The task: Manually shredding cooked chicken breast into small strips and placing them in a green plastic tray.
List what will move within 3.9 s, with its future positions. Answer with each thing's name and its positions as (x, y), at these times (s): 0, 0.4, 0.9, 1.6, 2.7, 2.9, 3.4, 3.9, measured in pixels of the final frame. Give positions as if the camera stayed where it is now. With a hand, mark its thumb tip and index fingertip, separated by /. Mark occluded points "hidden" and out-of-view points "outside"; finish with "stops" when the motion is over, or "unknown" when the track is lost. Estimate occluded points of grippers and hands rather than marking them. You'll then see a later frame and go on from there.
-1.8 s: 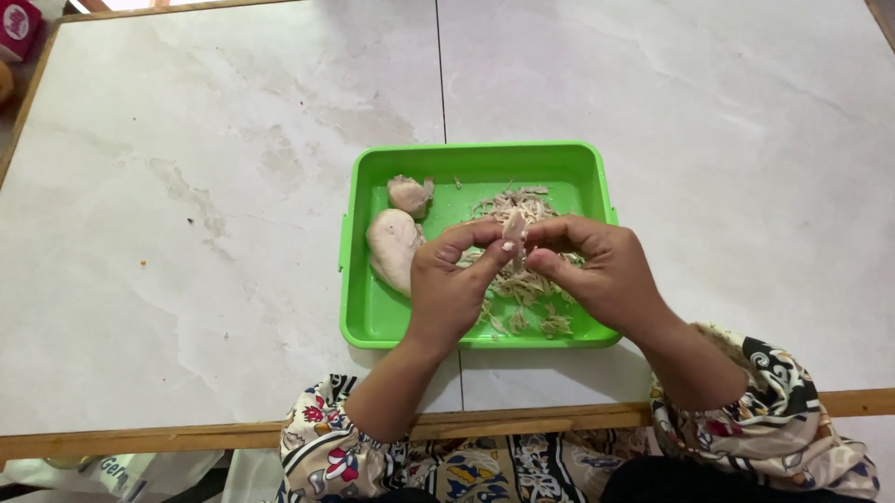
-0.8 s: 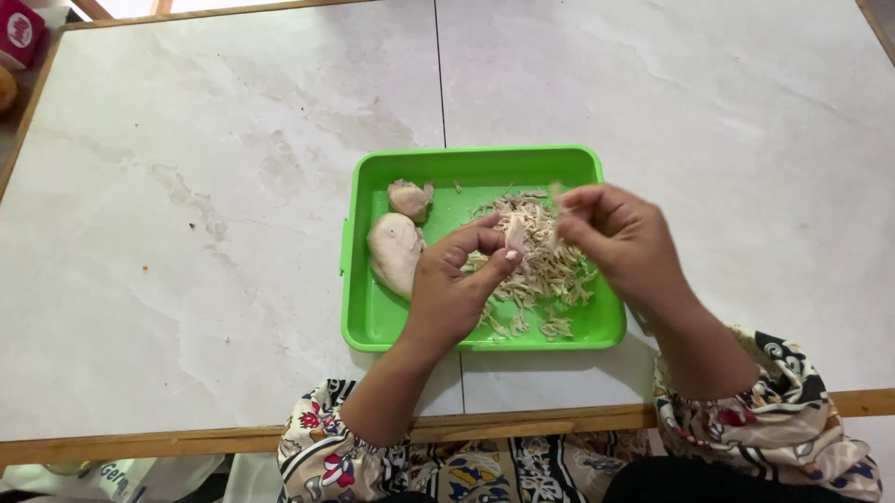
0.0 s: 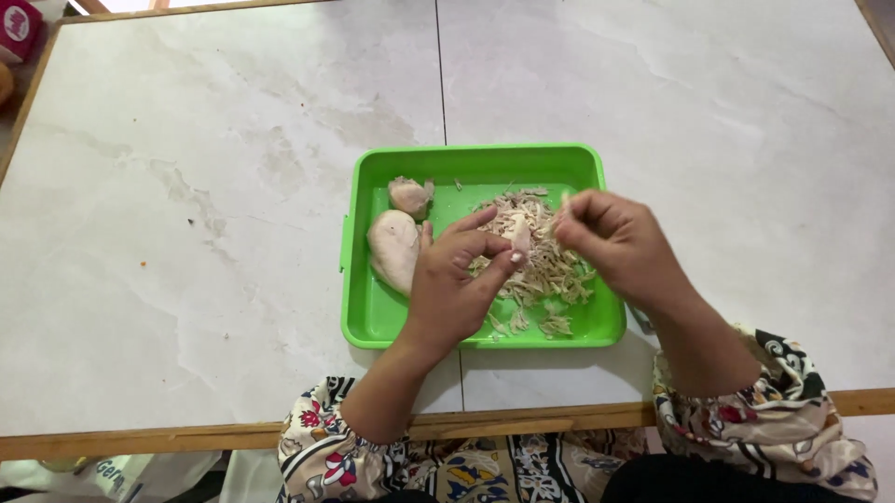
small cooked chicken strip: (520, 238) (535, 249) (527, 235) (530, 234) (522, 243) (512, 237) (528, 239) (526, 241)
left hand: (521, 257)/(515, 258) (534, 265)/(534, 267) (529, 244)/(523, 251) (535, 242)/(524, 249) (524, 240)/(522, 244) (514, 237)/(516, 244) (536, 249)/(531, 245) (525, 246)/(520, 253)
right hand: (554, 225)/(556, 233) (535, 249)/(540, 260) (526, 258)/(533, 264) (530, 253)/(536, 255) (530, 252)/(530, 252) (558, 235)/(556, 231) (540, 235)/(540, 226) (532, 249)/(537, 256)

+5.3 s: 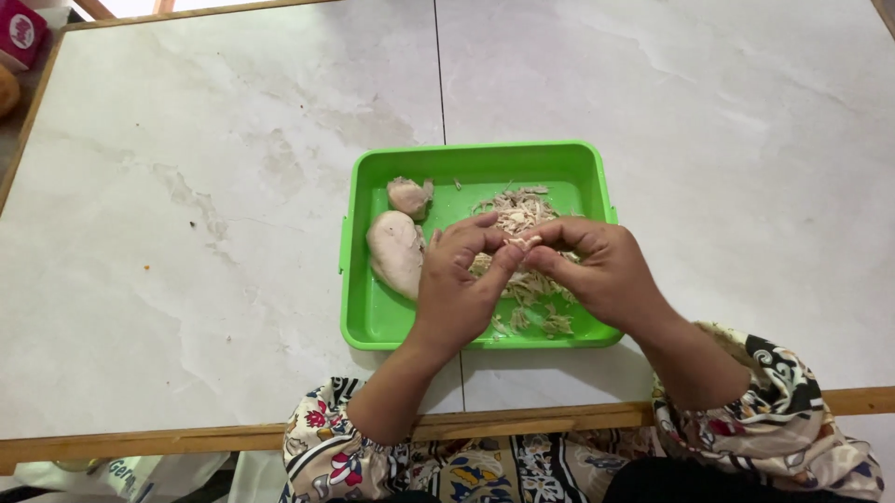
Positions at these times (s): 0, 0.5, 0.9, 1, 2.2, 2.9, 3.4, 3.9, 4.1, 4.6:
small cooked chicken strip: (522, 243) (507, 243) (528, 247) (528, 245) (529, 245) (524, 249) (520, 242) (494, 234) (518, 245) (485, 224)
left hand: (520, 248)/(513, 252) (511, 249)/(511, 257) (524, 250)/(520, 256) (516, 249)/(520, 254) (525, 247)/(521, 253) (522, 248)/(516, 257) (526, 248)/(515, 250) (498, 243)/(501, 251) (527, 252)/(520, 253) (488, 230)/(487, 233)
right hand: (527, 253)/(524, 252) (561, 216)/(557, 228) (534, 248)/(537, 257) (550, 237)/(543, 249) (528, 250)/(531, 257) (531, 249)/(531, 256) (527, 246)/(530, 254) (557, 224)/(555, 238) (530, 242)/(531, 252) (558, 222)/(557, 224)

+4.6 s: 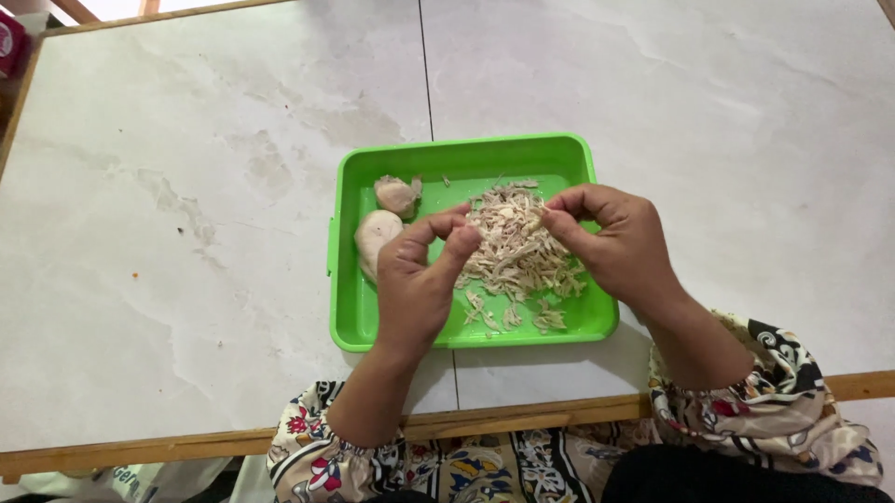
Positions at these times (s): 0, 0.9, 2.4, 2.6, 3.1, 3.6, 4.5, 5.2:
small cooked chicken strip: (471, 224) (514, 241) hidden hidden hidden hidden hidden hidden
cooked chicken chunk: (396, 194) (396, 194) (392, 200) (410, 195) (450, 250) (480, 221) (506, 221) (510, 215)
left hand: (474, 230)/(474, 232) (510, 247)/(508, 250) (375, 249)/(359, 221) (400, 283)/(391, 236) (456, 238)/(443, 210) (494, 206)/(491, 186) (501, 218)/(507, 200) (501, 207)/(496, 188)
right hand: (546, 218)/(545, 220) (527, 236)/(528, 243) (416, 211)/(397, 204) (433, 211)/(416, 171) (486, 229)/(472, 202) (504, 214)/(500, 179) (512, 233)/(501, 203) (501, 236)/(502, 184)

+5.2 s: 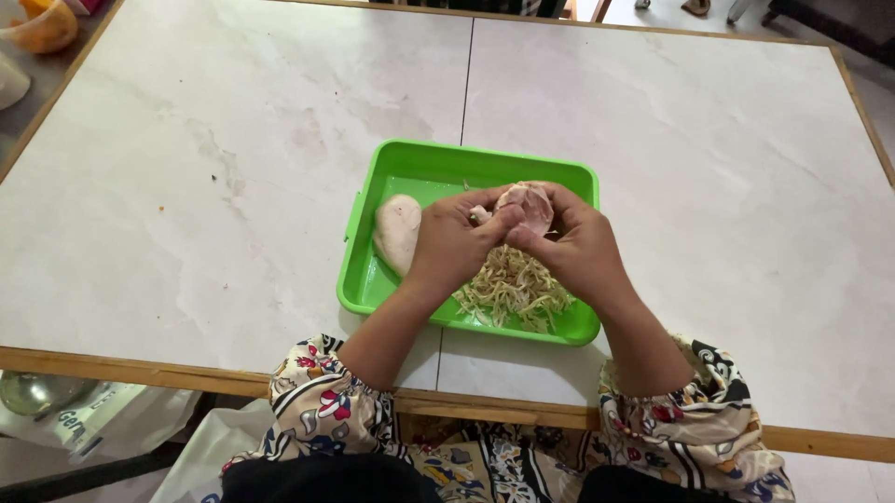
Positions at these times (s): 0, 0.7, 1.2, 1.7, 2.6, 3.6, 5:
cooked chicken chunk: (524, 210) (513, 234) (558, 214) (516, 215) (519, 227) (358, 151) (503, 239)
ragged grayish chicken piece: hidden hidden (441, 178) (407, 186) stops
left hand: (515, 209)/(513, 193) (500, 225)/(502, 226) (440, 183)/(431, 189) (514, 235)/(513, 217) (504, 231)/(508, 239) (365, 143)/(366, 139) (504, 232)/(503, 229)
right hand: (509, 233)/(519, 190) (530, 240)/(540, 256) (559, 218)/(544, 189) (521, 224)/(534, 204) (524, 238)/(521, 238) (454, 193)/(454, 189) (513, 246)/(508, 240)

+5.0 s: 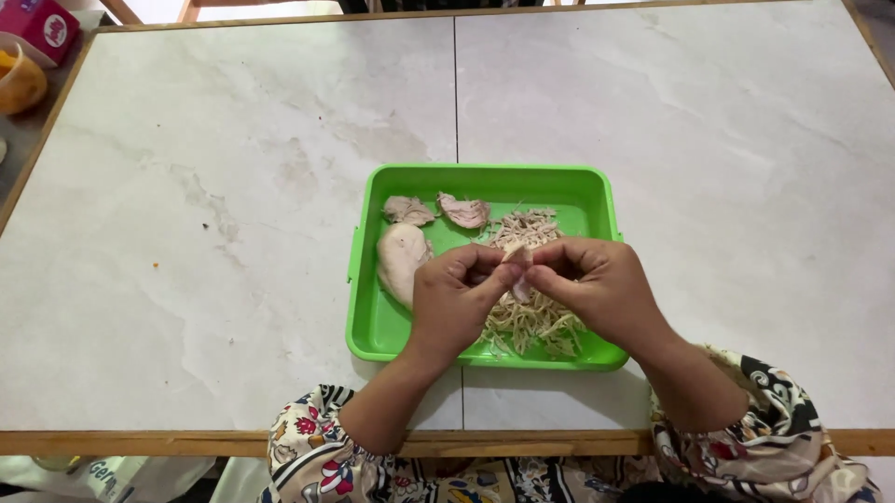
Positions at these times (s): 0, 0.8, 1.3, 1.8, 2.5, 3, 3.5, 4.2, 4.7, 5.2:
cooked chicken chunk: (519, 270) (521, 276) (526, 281) (520, 275) (503, 266) (516, 269) (489, 259) (494, 270) (518, 275) (516, 279)
left hand: (519, 263)/(518, 259) (518, 263)/(514, 257) (528, 271)/(524, 274) (531, 266)/(527, 266) (514, 263)/(511, 262) (520, 275)/(517, 272) (497, 257)/(498, 275) (509, 262)/(509, 270) (532, 267)/(523, 267) (531, 269)/(524, 261)
right hand: (531, 276)/(524, 269) (529, 278)/(523, 267) (531, 271)/(530, 285) (530, 276)/(527, 281) (543, 254)/(543, 268) (527, 277)/(533, 289) (563, 242)/(561, 254) (579, 243)/(578, 234) (524, 285)/(523, 277) (599, 205)/(593, 212)

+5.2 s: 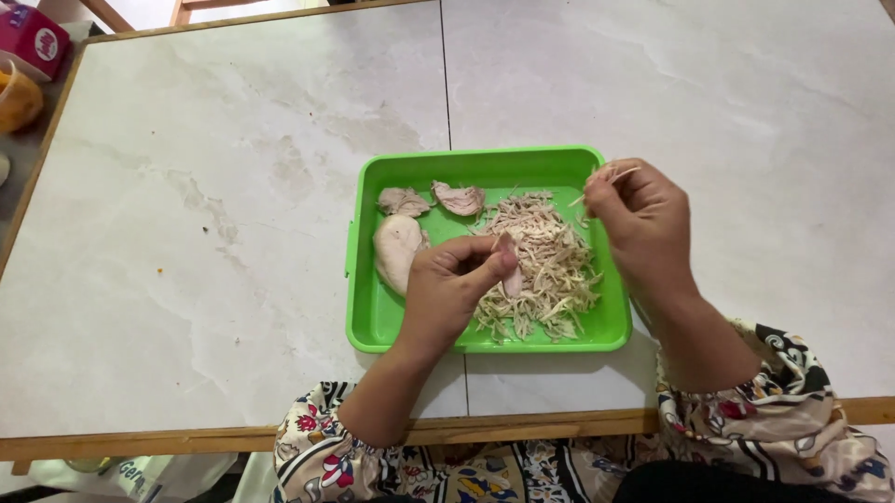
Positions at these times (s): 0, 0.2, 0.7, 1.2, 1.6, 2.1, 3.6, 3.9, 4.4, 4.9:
cooked chicken chunk: (510, 264) (510, 261) (525, 273) (517, 258) (520, 267) (498, 245) (504, 263) (505, 262) (507, 266) (493, 265)
left hand: (524, 253)/(518, 245) (515, 247)/(510, 243) (530, 257)/(525, 254) (516, 257)/(512, 248) (521, 260)/(518, 258) (500, 247)/(505, 249) (516, 251)/(512, 267) (519, 260)/(516, 277) (516, 257)/(512, 276) (512, 253)/(507, 276)
right hand: (590, 183)/(585, 191) (524, 259)/(516, 254) (535, 246)/(529, 263) (522, 267)/(521, 265) (519, 267)/(523, 278) (536, 244)/(530, 242) (518, 258)/(521, 261) (542, 241)/(541, 249) (520, 258)/(525, 260) (536, 244)/(536, 254)

